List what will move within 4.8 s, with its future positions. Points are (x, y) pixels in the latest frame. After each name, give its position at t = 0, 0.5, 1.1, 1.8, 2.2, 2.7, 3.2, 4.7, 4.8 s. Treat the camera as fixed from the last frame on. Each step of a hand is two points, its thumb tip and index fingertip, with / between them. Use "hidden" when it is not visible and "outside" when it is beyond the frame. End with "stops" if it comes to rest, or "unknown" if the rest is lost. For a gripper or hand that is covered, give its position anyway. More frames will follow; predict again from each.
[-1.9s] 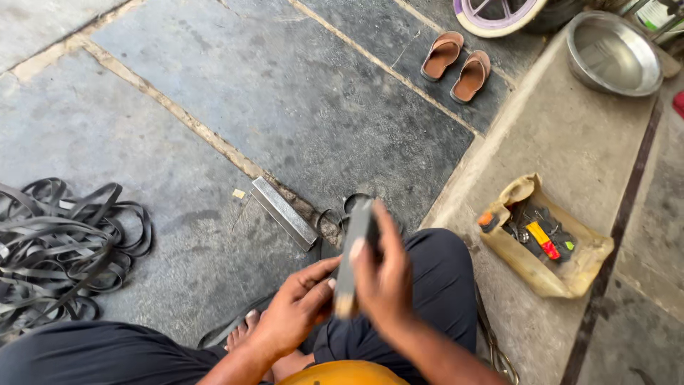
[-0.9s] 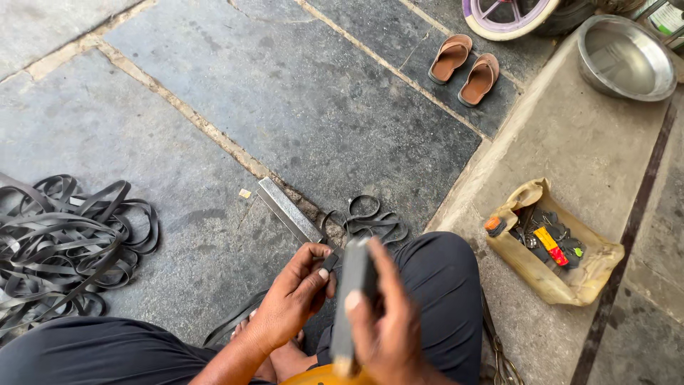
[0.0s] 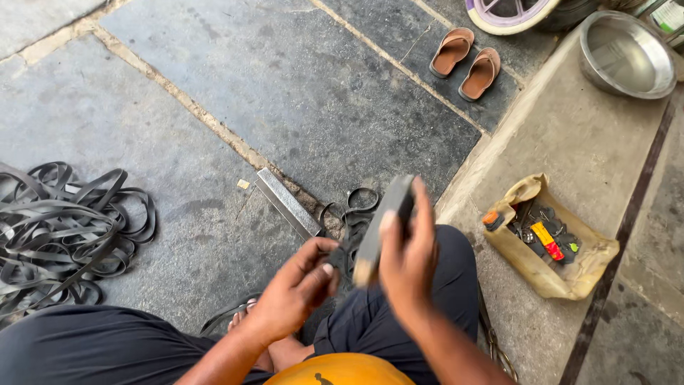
dark sanding block with wooden end: (384, 228) (375, 245) (347, 297) (418, 222) (389, 289) (371, 270) (465, 231) (506, 287) (506, 287)
long black rubber strip: (336, 259) (333, 260) (327, 271) (356, 281) (338, 256) (338, 255) (256, 217) (335, 255) (335, 255)
left hand: (331, 272)/(341, 256) (326, 272)/(338, 251) (329, 280)/(343, 257) (338, 286)/(352, 260) (333, 267)/(343, 244) (332, 270)/(343, 247) (268, 235)/(272, 224) (328, 269)/(330, 238) (330, 272)/(332, 243)
right hand: (385, 228)/(412, 190) (379, 238)/(405, 199) (355, 273)/(373, 227) (420, 214)/(446, 186) (397, 279)/(415, 235) (381, 250)/(400, 211) (458, 230)/(483, 192) (344, 252)/(332, 259) (335, 259)/(331, 261)

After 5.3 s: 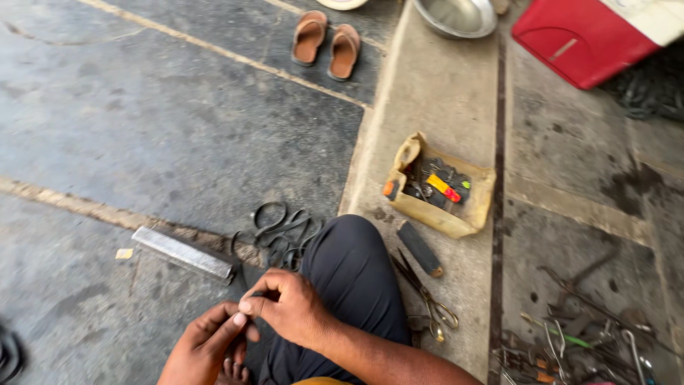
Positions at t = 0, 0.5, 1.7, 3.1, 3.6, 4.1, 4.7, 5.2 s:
yellow and red glue tube: (444, 187) (444, 187) (256, 288) (253, 291) (259, 319) (272, 253) (248, 252) (244, 260)
long black rubber strip: (254, 299) (219, 305) (234, 284) (235, 288) (243, 295) (210, 295) (228, 297) (231, 299)
left hand: (240, 314)/(250, 317) (214, 313)/(222, 313) (224, 293)/(237, 290) (221, 288)/(234, 287) (232, 301)/(245, 306) (205, 299)/(219, 293) (222, 302)/(235, 288) (225, 303)/(238, 291)
right hand: (245, 303)/(251, 303) (400, 184)/(402, 181) (273, 292)/(270, 274) (272, 286)/(264, 271) (264, 303)/(259, 292) (267, 263)/(265, 252) (237, 255)/(243, 243) (228, 269)/(244, 258)

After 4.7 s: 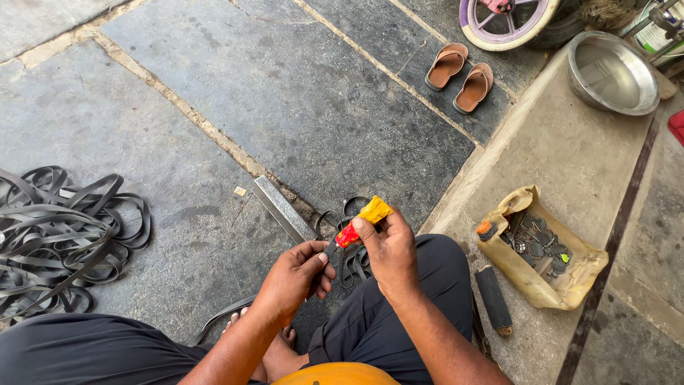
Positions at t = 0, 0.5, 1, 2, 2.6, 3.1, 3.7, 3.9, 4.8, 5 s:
yellow and red glue tube: (362, 221) (357, 227) (357, 228) (365, 222) (359, 263) (326, 245) (327, 246) (327, 247) (337, 252) (337, 252)
long black rubber strip: (327, 252) (330, 255) (330, 254) (332, 256) (329, 253) (306, 239) (305, 238) (306, 238) (312, 245) (312, 244)
left hand: (323, 254)/(332, 248) (327, 256)/(335, 252) (326, 256)/(335, 252) (326, 259)/(335, 248) (324, 256)/(328, 254) (304, 242)/(308, 241) (301, 242)/(305, 242) (302, 242)/(306, 241) (309, 244)/(313, 242) (309, 244)/(313, 242)
right hand: (359, 219)/(362, 213) (347, 227)/(358, 225) (345, 230)/(358, 223) (355, 219)/(366, 221) (354, 247)/(344, 229) (383, 240)/(375, 234) (382, 243)/(373, 237) (376, 244)/(376, 240) (373, 243)/(372, 253) (373, 243)/(372, 237)

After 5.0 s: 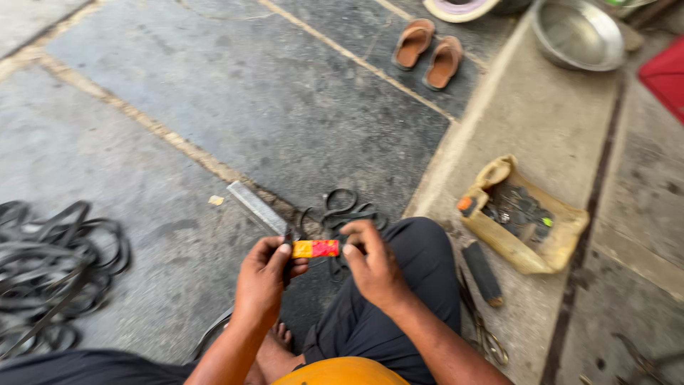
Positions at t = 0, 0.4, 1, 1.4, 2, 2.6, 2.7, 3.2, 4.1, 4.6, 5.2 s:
yellow and red glue tube: (316, 248) (318, 248) (519, 186) (488, 217) stops
long black rubber strip: (287, 245) (292, 243) (183, 205) (253, 225) stops
left hand: (284, 245)/(289, 242) (289, 246)/(293, 245) (180, 219)/(180, 212) (249, 228)/(250, 226) (254, 230)/(252, 230) stops
right hand: (346, 237)/(345, 231) (352, 237)/(345, 229) (497, 186)/(506, 175) (288, 210)/(285, 196) (284, 231)/(254, 219) (282, 229)/(264, 211) (271, 237)/(261, 214) (267, 239)/(263, 212) (266, 244)/(259, 212) (268, 246)/(262, 217) (265, 245)/(262, 219)

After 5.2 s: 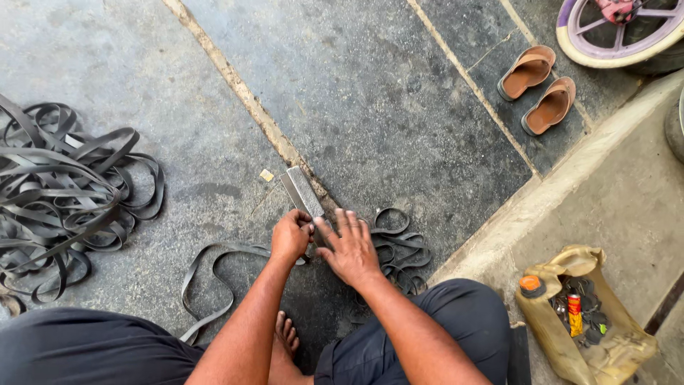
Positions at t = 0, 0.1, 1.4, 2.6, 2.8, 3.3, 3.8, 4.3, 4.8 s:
long black rubber strip: (314, 222) (320, 220) (317, 221) (314, 219) (315, 219) (315, 220) (317, 220) (311, 208) (321, 210)
left hand: (310, 226)/(309, 222) (310, 226)/(309, 221) (310, 224)/(308, 219) (311, 223)/(309, 218) (311, 223)/(309, 217) (311, 225)/(309, 218) (312, 224)/(310, 217) (305, 211)/(305, 209) (323, 214)/(325, 204)
right hand: (320, 247)/(322, 217) (324, 240)/(333, 209) (324, 237)/(330, 209) (318, 248)/(316, 218) (319, 249)/(318, 220) (320, 245)/(321, 214) (320, 243)/(326, 213) (342, 230)/(351, 203) (302, 300)/(304, 267)

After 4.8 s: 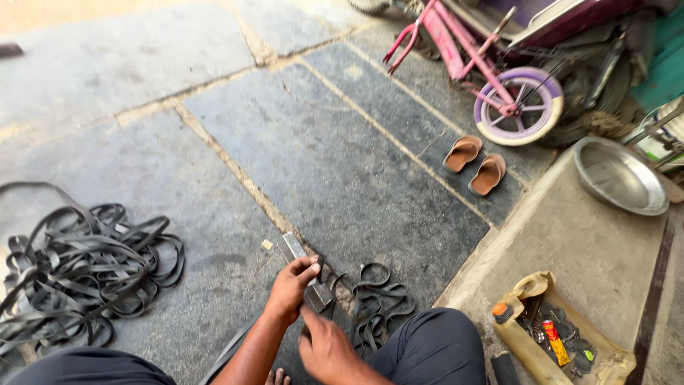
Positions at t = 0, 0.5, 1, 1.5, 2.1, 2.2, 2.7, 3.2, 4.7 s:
long black rubber strip: (317, 265) (305, 277) (309, 262) (300, 258) (302, 259) (314, 263) (298, 258) (303, 262) (293, 263)
left hand: (319, 267)/(321, 261) (310, 265)/(310, 259) (302, 265)/(301, 258) (304, 265)/(303, 259) (307, 264)/(307, 258) (308, 265)/(307, 258) (299, 261)/(299, 255) (300, 265)/(298, 259) (292, 262)/(294, 259)
right hand: (306, 339)/(307, 311) (301, 347)/(304, 310) (281, 355)/(294, 294) (289, 352)/(293, 299) (299, 339)/(297, 308) (305, 329)/(304, 304) (288, 358)/(295, 304) (290, 350)/(298, 292) (348, 303)/(344, 298)

